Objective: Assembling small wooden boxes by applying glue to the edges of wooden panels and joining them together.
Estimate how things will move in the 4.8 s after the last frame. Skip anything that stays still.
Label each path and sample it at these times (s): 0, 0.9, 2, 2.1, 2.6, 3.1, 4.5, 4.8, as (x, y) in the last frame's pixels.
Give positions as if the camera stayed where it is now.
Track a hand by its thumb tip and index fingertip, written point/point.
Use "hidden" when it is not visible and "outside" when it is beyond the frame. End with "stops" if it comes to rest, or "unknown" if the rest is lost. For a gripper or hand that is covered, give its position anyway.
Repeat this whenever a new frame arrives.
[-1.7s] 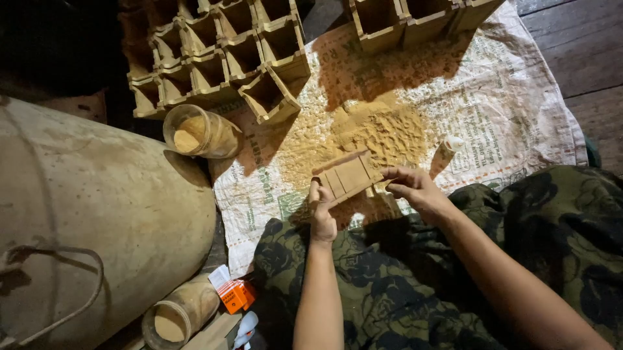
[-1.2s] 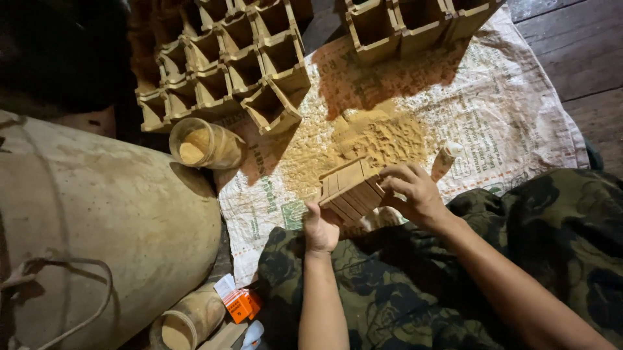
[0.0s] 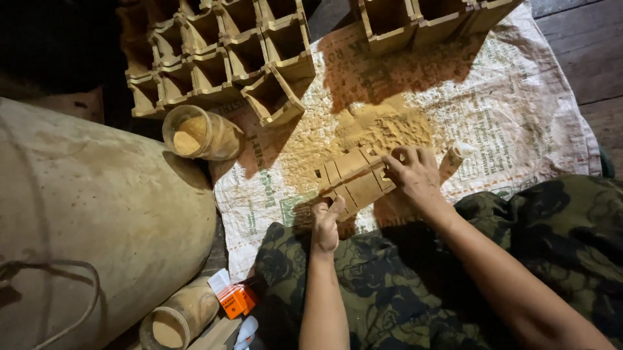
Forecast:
small slotted wooden box: (354, 182) (346, 181) (352, 179) (353, 181) (344, 181) (344, 179) (340, 178) (335, 179)
left hand: (342, 196)/(328, 222) (330, 193)/(336, 199) (325, 197)/(329, 189) (329, 194)/(333, 187) (323, 190)/(333, 197) (323, 191)/(327, 179) (307, 187)/(310, 169) (311, 185)/(310, 167)
right hand: (390, 173)/(387, 158) (380, 189)/(381, 181) (393, 181)/(389, 160) (384, 176)/(378, 172) (370, 178)/(374, 181) (352, 202)/(352, 188) (359, 198)/(361, 179) (346, 211)/(341, 198)

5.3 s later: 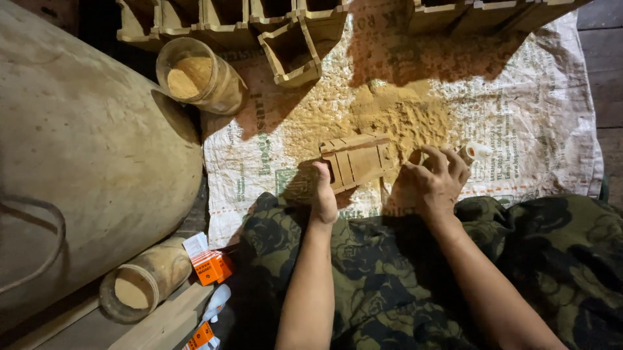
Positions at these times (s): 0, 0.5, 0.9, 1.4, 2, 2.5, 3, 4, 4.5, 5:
left hand: (322, 163)/(327, 141) (321, 165)/(319, 149) (329, 156)/(325, 138) (318, 163)/(321, 151) (321, 166)/(321, 155) (323, 159)/(328, 146) (323, 153)/(332, 143) (313, 165)/(327, 159) (314, 166)/(328, 156) (327, 166)/(337, 157)
right hand: (409, 167)/(410, 166) (389, 167)/(394, 176) (356, 194)/(357, 177) (402, 162)/(413, 148) (412, 158)/(419, 164) (351, 199)/(351, 185) (375, 169)/(393, 133) (407, 150)/(405, 160) (383, 168)/(391, 172) (359, 178)/(369, 152)

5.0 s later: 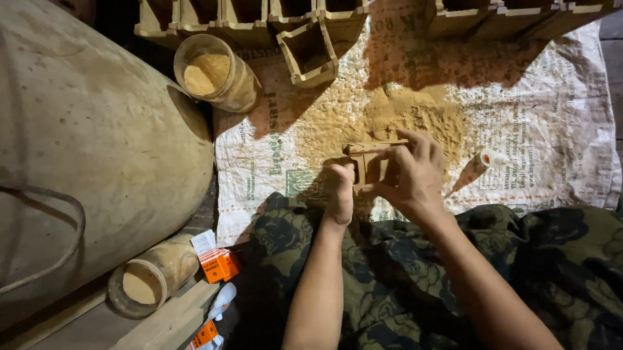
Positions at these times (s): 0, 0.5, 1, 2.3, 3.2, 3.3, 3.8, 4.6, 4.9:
left hand: (338, 169)/(348, 161) (337, 165)/(358, 143) (335, 173)/(335, 159) (340, 163)/(364, 144) (338, 164)/(362, 145) (334, 163)/(360, 143) (322, 165)/(342, 151) (326, 169)/(337, 156) (324, 168)/(331, 154)
right hand: (371, 183)/(384, 157) (364, 183)/(380, 159) (426, 143)/(439, 144) (368, 189)/(380, 157) (369, 183)/(377, 155) (361, 189)/(376, 155) (426, 184)/(427, 177) (392, 186)/(384, 188) (400, 188)/(386, 178)

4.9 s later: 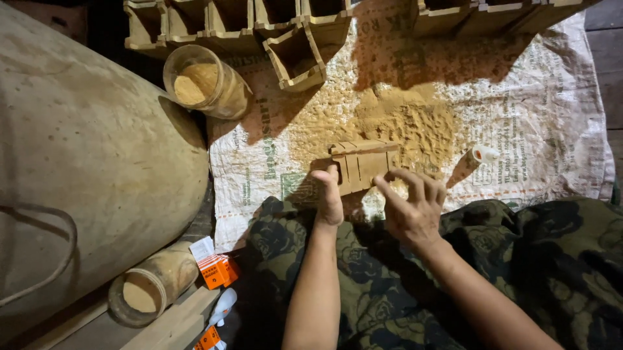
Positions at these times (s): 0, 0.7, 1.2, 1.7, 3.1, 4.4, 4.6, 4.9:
left hand: (316, 172)/(324, 157) (316, 176)/(331, 160) (314, 176)/(330, 159) (318, 168)/(329, 152) (320, 173)/(339, 156) (312, 178)/(337, 160) (314, 180)/(337, 164) (311, 176)/(350, 153)
right hand: (391, 190)/(377, 181) (393, 189)/(372, 176) (382, 199)/(369, 197) (411, 188)/(414, 183) (361, 183)/(364, 180) (490, 173)/(510, 174) (466, 164)/(507, 158) (476, 148)/(476, 152)

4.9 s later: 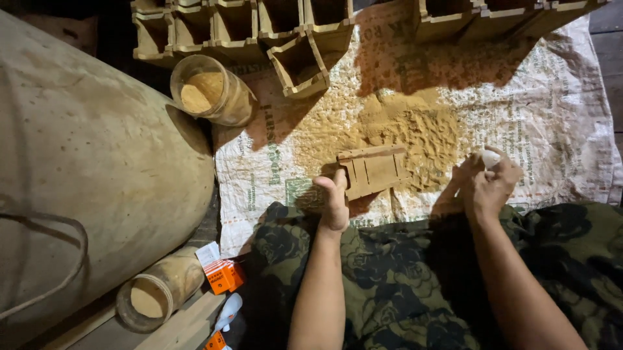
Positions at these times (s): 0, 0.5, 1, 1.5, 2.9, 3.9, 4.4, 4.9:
small white glue bottle: (490, 159) (400, 199) (377, 210) stops
left hand: (315, 181)/(354, 157) (318, 178)/(341, 151) (312, 177)/(339, 154) (314, 179)/(344, 152) (316, 182)/(343, 162) (314, 177)/(346, 151) (319, 176)/(348, 152) (319, 181)/(345, 159)
right hand: (480, 151)/(481, 154) (398, 208)/(404, 194) (385, 214)/(383, 205) (378, 218)/(376, 207) (374, 218)/(376, 211) (380, 218)/(381, 208) stops

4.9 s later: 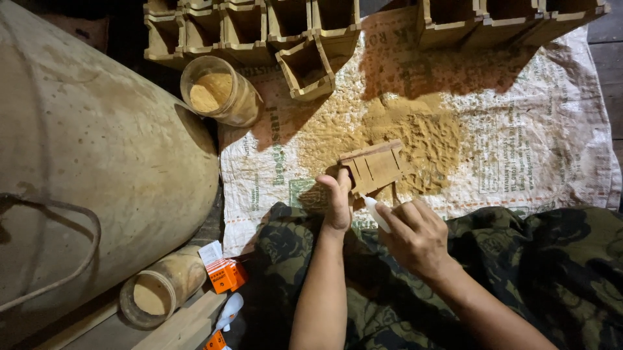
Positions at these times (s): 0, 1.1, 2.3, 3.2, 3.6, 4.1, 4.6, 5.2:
small slotted wooden box: (373, 168) (371, 169) (369, 169) (370, 171) (369, 170) (344, 170) (368, 182) (388, 194)
small white glue bottle: (377, 213) (391, 206) (405, 200) (412, 198) (452, 173) (478, 164) (486, 184) (484, 184)
left hand: (321, 184)/(348, 163) (319, 180)/(349, 157) (317, 180)/(347, 158) (318, 181)/(352, 160) (315, 180)/(348, 156) (300, 189)/(317, 173) (304, 190)/(325, 181) (314, 198)/(367, 177)
right hand: (382, 220)/(380, 211) (393, 215)/(394, 205) (406, 205)/(408, 200) (412, 202)/(416, 195) (449, 179)/(463, 174) (476, 169)/(490, 162) (487, 178)/(497, 164) (407, 214)/(412, 198)

